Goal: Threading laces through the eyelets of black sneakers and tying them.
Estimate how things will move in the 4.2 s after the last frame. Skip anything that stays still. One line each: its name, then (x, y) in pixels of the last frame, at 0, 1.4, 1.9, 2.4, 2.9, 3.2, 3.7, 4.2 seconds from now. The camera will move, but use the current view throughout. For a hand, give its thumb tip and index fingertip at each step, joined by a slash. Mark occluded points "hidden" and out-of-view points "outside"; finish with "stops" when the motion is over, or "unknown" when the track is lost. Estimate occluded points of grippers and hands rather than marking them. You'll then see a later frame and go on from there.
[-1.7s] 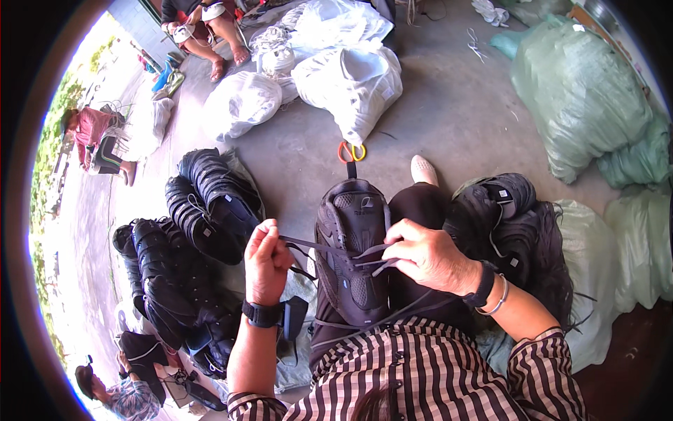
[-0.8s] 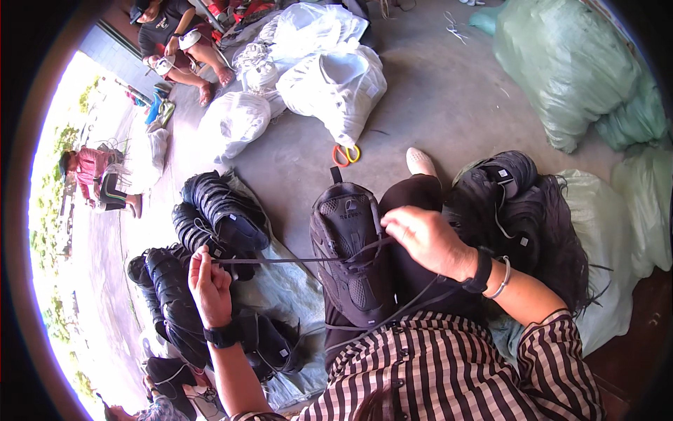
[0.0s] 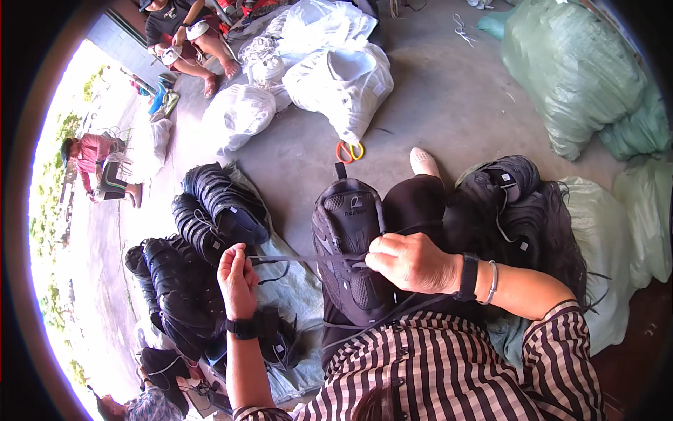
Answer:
black shoelace: (347, 260) (364, 255) (356, 265) stops
left hand: (240, 249)/(244, 245) (353, 266)/(348, 255) (307, 257)/(313, 259) (316, 263)/(317, 252) (313, 264)/(321, 248) (304, 255)/(301, 243) (330, 263)/(330, 255) (338, 258)/(335, 261)
right hand: (380, 263)/(382, 261) (419, 207)/(413, 197) (398, 257)/(403, 249) (393, 245)/(396, 244) (392, 254)/(394, 247) outside (468, 392)/(445, 401) (394, 250)/(393, 243)

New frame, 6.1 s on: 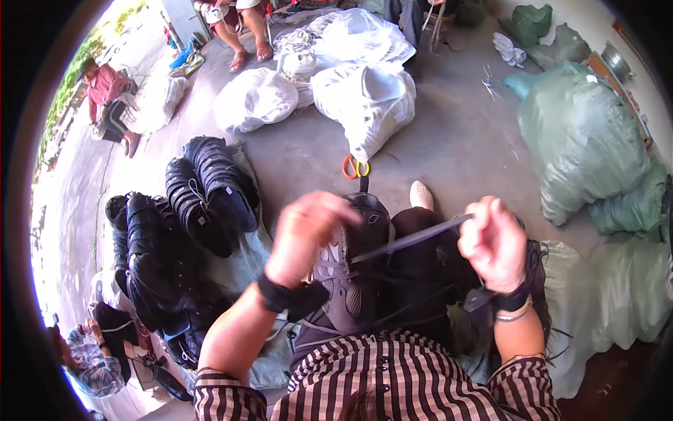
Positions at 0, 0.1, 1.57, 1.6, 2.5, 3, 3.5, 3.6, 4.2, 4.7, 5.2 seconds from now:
left hand: (328, 215)/(339, 224) (230, 198)/(236, 200) (333, 266)/(321, 257) (331, 265)/(318, 253) (320, 249)/(312, 248) (291, 216)/(291, 219) (204, 196)/(205, 194) (185, 196)/(186, 192) (201, 211)/(206, 206) (204, 210)/(209, 208) (224, 220)/(230, 219)
right hand: (501, 201)/(484, 222) (539, 202)/(530, 210) (485, 211)/(482, 209) (488, 213)/(484, 210) (372, 308)/(380, 304) (420, 248)/(422, 241) (382, 262)/(377, 256) (385, 258)/(380, 251) (377, 275)/(380, 264) (378, 287)/(383, 275) (384, 267)/(384, 261)

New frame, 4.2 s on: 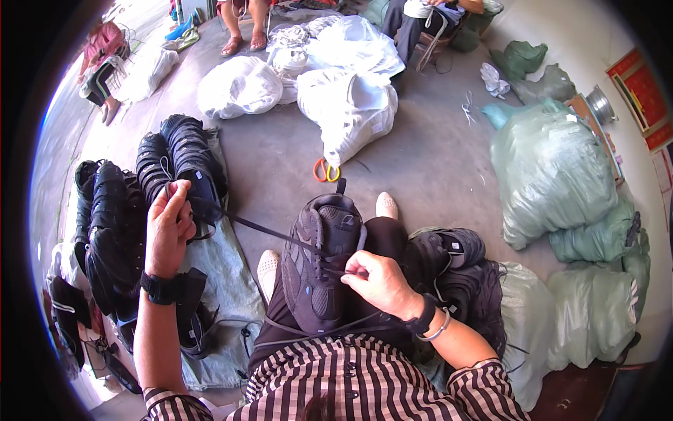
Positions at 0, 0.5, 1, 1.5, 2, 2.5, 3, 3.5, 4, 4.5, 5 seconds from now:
left hand: (178, 187)/(184, 183) (180, 187)/(185, 186) (199, 201)/(205, 201) (150, 179)/(155, 173) (192, 228)/(194, 243) (288, 247)/(294, 251) (287, 249)/(290, 255) (299, 265)/(300, 273) (305, 258)/(304, 270) (310, 256)/(312, 247) (308, 265)/(298, 253)
right hand: (345, 276)/(349, 265) (345, 288)/(351, 277) (354, 268)/(355, 262) (369, 254)/(366, 250) (413, 270)/(406, 273) (390, 244)/(387, 225) (363, 268)/(362, 262) (359, 263)/(360, 266) (358, 262)/(360, 265) (363, 261)/(360, 256) (354, 261)/(356, 260)

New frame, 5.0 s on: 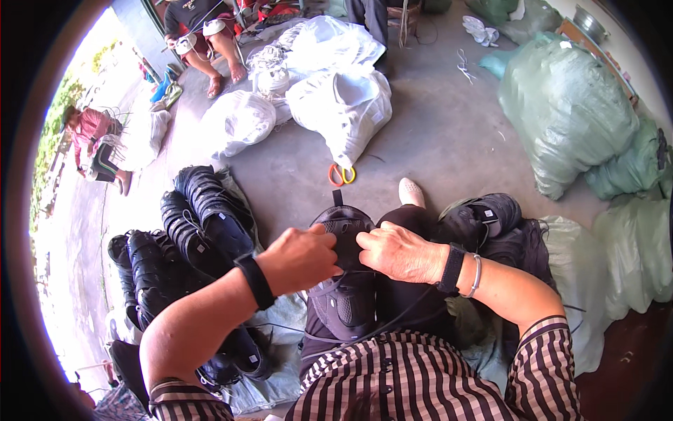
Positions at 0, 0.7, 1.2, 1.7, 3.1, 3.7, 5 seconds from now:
black shoelace: (345, 279) (341, 280) (343, 274) (347, 273) (371, 263) (368, 265) (339, 279)
left hand: (332, 276)/(320, 267) (344, 250)/(340, 253) (333, 255)/(332, 249) (336, 258)/(334, 251) (355, 259)/(355, 256) (363, 272)/(361, 262) (333, 260)/(327, 256)
right hand: (376, 262)/(377, 261) (373, 264)/(371, 259) (375, 226)/(374, 232) (372, 235)/(367, 236) (388, 219)/(384, 216) (370, 237)/(371, 236) (358, 252)/(361, 251)

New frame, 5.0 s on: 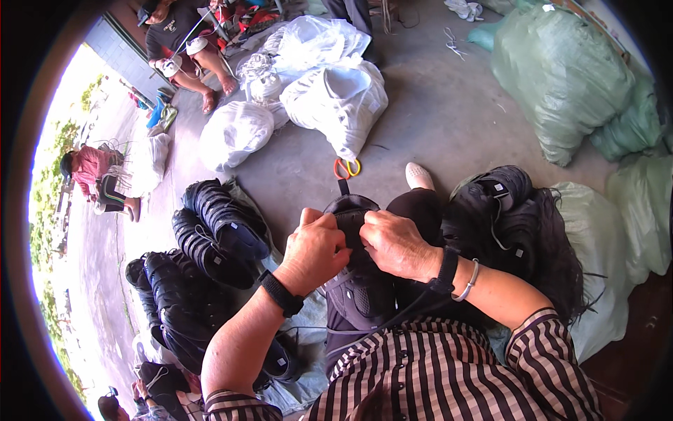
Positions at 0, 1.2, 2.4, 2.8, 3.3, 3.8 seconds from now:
black shoelace: (353, 272) (362, 272) (349, 259) (356, 256) (359, 254) (376, 264)
left hand: (344, 254)/(339, 250) (349, 255)/(345, 252) (265, 271)/(287, 269) (253, 235)/(264, 226) (286, 259)/(291, 255) (375, 264)/(364, 259)
right hand: (369, 242)/(372, 241) (372, 238)/(369, 233) (409, 248)/(414, 251) (445, 174)/(458, 194) (478, 187)/(472, 190) (391, 232)/(385, 223)

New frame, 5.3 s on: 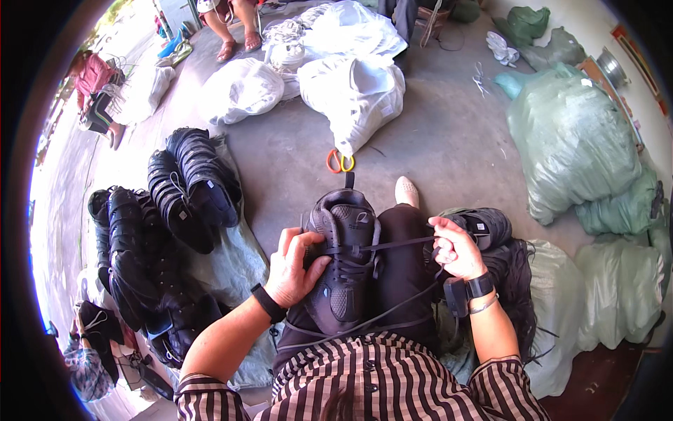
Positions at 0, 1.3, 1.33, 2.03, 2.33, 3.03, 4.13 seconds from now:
left hand: (326, 257)/(316, 240) (172, 211)/(176, 196) (174, 214)/(178, 199) (246, 247)/(250, 229) (287, 234)/(293, 229) (313, 252)/(312, 265) (319, 247)/(316, 258)
right hand: (435, 230)/(429, 223) (399, 239)/(391, 232) (405, 225)/(398, 217) (454, 248)/(447, 242) (381, 243)/(381, 241) (369, 253)/(373, 254) (367, 271)/(376, 273)

